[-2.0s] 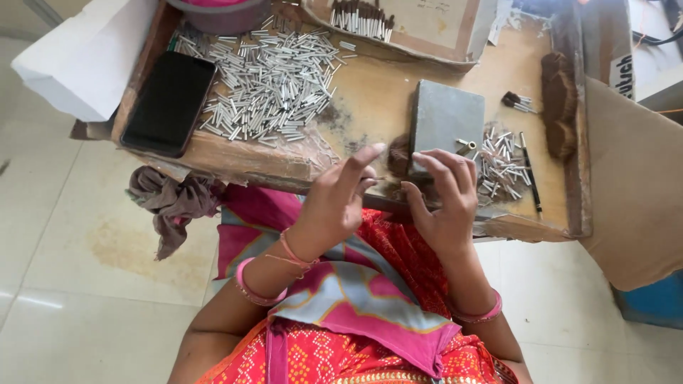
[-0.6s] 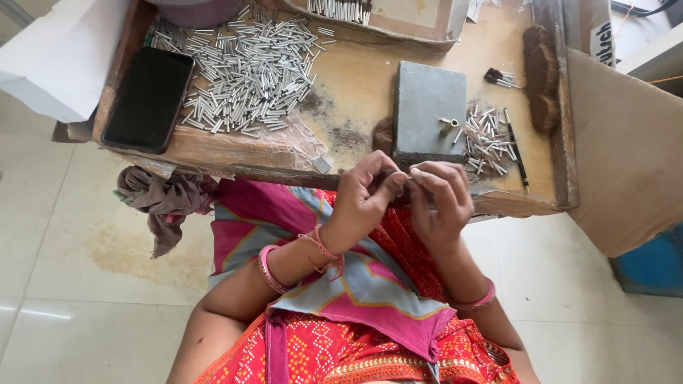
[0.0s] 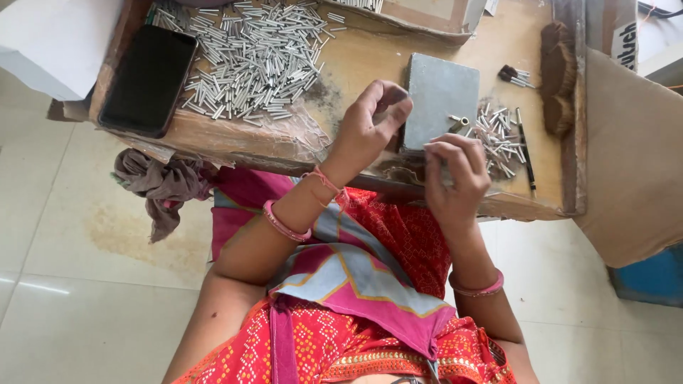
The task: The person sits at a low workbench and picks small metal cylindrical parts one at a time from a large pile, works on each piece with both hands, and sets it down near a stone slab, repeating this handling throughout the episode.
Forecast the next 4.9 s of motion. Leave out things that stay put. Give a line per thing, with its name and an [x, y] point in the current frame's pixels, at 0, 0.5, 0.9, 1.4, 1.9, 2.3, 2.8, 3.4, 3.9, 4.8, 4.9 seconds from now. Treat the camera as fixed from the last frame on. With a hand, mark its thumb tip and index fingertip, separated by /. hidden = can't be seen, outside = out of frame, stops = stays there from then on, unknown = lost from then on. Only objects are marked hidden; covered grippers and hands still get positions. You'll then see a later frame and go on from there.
tuft of brown bristles: hidden hidden hidden [405, 171] [387, 181] [417, 175] [410, 177] [378, 137] [391, 177] [408, 172] [417, 175]
left hand: [415, 118]/[404, 107] [390, 93]/[403, 94] [385, 138]/[389, 121] [392, 124]/[387, 104] [403, 97]/[401, 92] [400, 186]/[418, 169] [402, 176]/[407, 167] [353, 136]/[349, 132] [387, 175]/[386, 173] [385, 166]/[391, 159] [399, 175]/[404, 165]
right hand: [435, 147]/[435, 144] [396, 137]/[395, 127] [397, 138]/[398, 133] [406, 172]/[405, 170] [391, 186]/[392, 181] [429, 178]/[428, 169] [420, 176]/[424, 173] [394, 160]/[395, 149] [390, 178]/[392, 174] [412, 172]/[411, 168] [430, 172]/[424, 169]

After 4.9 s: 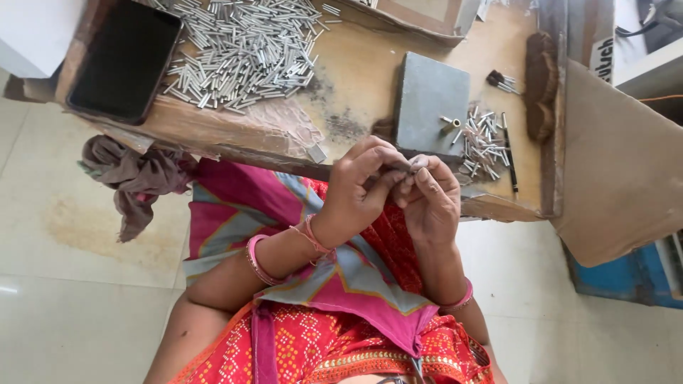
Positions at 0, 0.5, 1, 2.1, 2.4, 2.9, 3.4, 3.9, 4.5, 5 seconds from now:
small silver ferrule: [407, 171] [411, 178] [414, 186] [417, 191] [422, 194] [423, 193] [422, 192] [414, 174] hidden hidden
left hand: [397, 174]/[403, 164] [404, 193]/[412, 172] [406, 190]/[401, 183] [412, 195]/[408, 188] [418, 194]/[409, 193] [419, 195]/[409, 194] [420, 195]/[407, 192] [411, 176]/[401, 177] [406, 133]/[400, 113] [371, 134]/[381, 118]
right hand: [425, 171]/[419, 167] [425, 182]/[416, 173] [434, 193]/[435, 188] [428, 195]/[431, 183] [423, 196]/[432, 187] [419, 196]/[430, 192] [418, 198]/[429, 195] [414, 183]/[418, 174] [417, 153]/[421, 148] [386, 138]/[385, 129]

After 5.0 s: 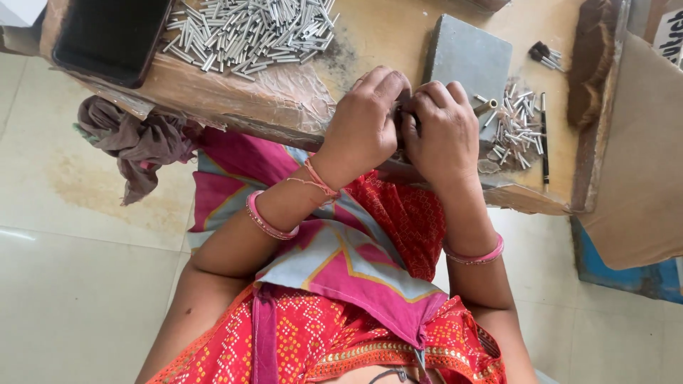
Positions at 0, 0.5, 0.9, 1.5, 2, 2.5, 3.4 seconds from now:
tuft of brown bristles: hidden [433, 111] [444, 178] [419, 170] [425, 164] [443, 171] [447, 183]
left hand: [393, 110]/[405, 93] [390, 110]/[394, 99] [431, 176]/[434, 169] [420, 158]/[418, 154] [299, 45]/[309, 34] [430, 171]/[445, 161] [431, 181]/[428, 174]
right hand: [408, 116]/[408, 105] [437, 109]/[440, 109] [448, 174]/[436, 170] [432, 167]/[438, 169] [433, 156]/[434, 152] [452, 170]/[446, 164] [463, 190]/[464, 185]

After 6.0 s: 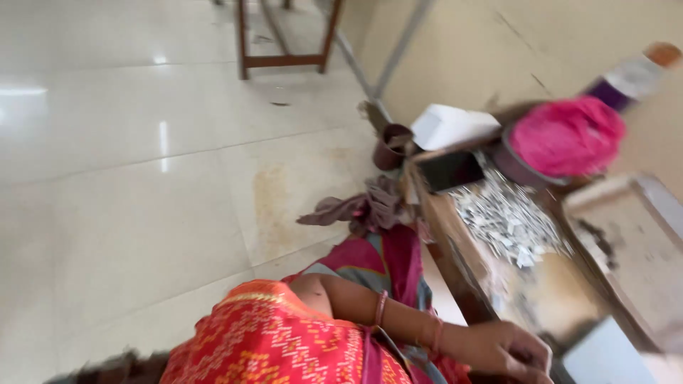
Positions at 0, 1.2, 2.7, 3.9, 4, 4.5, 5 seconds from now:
small silver ferrule: hidden [549, 368] [530, 356] [541, 351] [540, 355] [544, 371] [560, 367]
tuft of brown bristles: hidden [551, 374] [537, 364] hidden hidden hidden hidden
left hand: [533, 372]/[544, 368] [538, 366]/[543, 365] [520, 347]/[532, 344] [536, 347]/[553, 341] [535, 353]/[541, 349] [537, 366]/[535, 361] [551, 363]/[551, 357]

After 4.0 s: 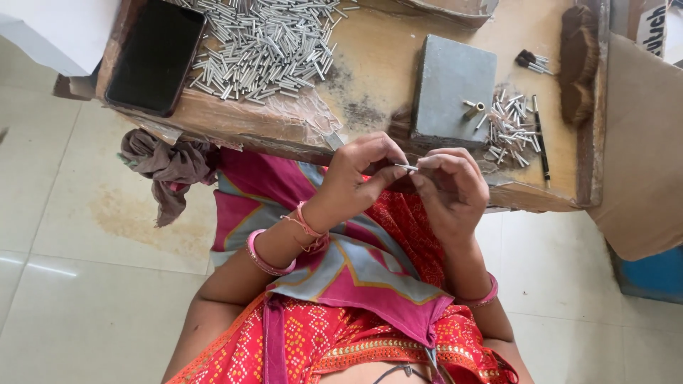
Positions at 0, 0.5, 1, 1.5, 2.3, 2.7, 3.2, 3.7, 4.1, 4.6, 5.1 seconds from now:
brass tube: [474, 110] [474, 110] [474, 110] [474, 110] [474, 110] [474, 110] [474, 110] [474, 110] [474, 110] [474, 110] [458, 114]
small silver ferrule: [406, 167] [419, 176] [425, 161] hidden hidden hidden hidden hidden hidden hidden hidden
tuft of brown bristles: hidden hidden hidden hidden hidden [402, 118] [400, 160] [413, 158] [431, 166] [445, 158] [468, 157]
left hand: [402, 169]/[401, 163] [411, 178]/[406, 176] [418, 165]/[412, 161] [398, 139]/[407, 107] [387, 113]/[392, 101] [391, 119]/[390, 108] [406, 105]/[403, 82] [403, 135]/[418, 122] [417, 160]/[425, 158] [442, 158]/[439, 161] [466, 129]/[476, 104]
right hand: [417, 172]/[424, 165] [427, 179]/[434, 172] [428, 166]/[434, 160] [504, 119]/[511, 118] [404, 122]/[403, 112] [415, 115]/[416, 110] [404, 166]/[407, 155] [415, 164]/[419, 159] [433, 173]/[427, 164] [447, 167]/[453, 156] [479, 153]/[476, 148]

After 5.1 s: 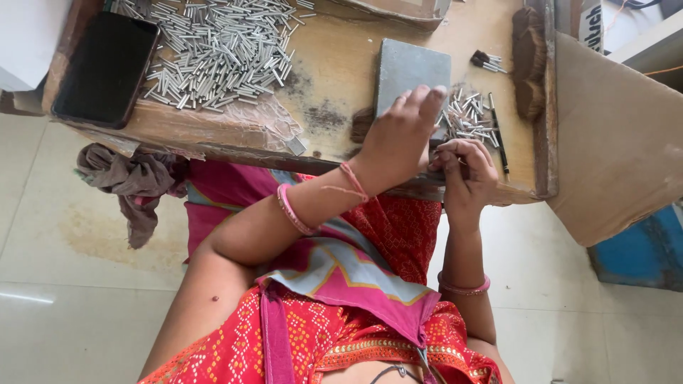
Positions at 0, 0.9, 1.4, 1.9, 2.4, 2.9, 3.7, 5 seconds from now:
brass tube: [421, 113] [400, 123] [401, 120] [401, 118] [410, 113] stops
tuft of brown bristles: [437, 156] [412, 117] [412, 113] [414, 110] [431, 140] [409, 154] [434, 158] [430, 163]
left hand: [432, 129]/[439, 105] [409, 125]/[405, 113] [407, 123]/[403, 109] [408, 123]/[403, 108] [416, 139]/[413, 136] [406, 156]/[405, 155] [310, 86]/[317, 80] [416, 164]/[413, 157]
right hand: [446, 152]/[443, 147] [426, 110]/[421, 105] [417, 125]/[419, 98] [423, 103]/[427, 100] [460, 134]/[457, 135] [412, 162]/[419, 149] [420, 153]/[419, 150] [444, 167]/[445, 161]

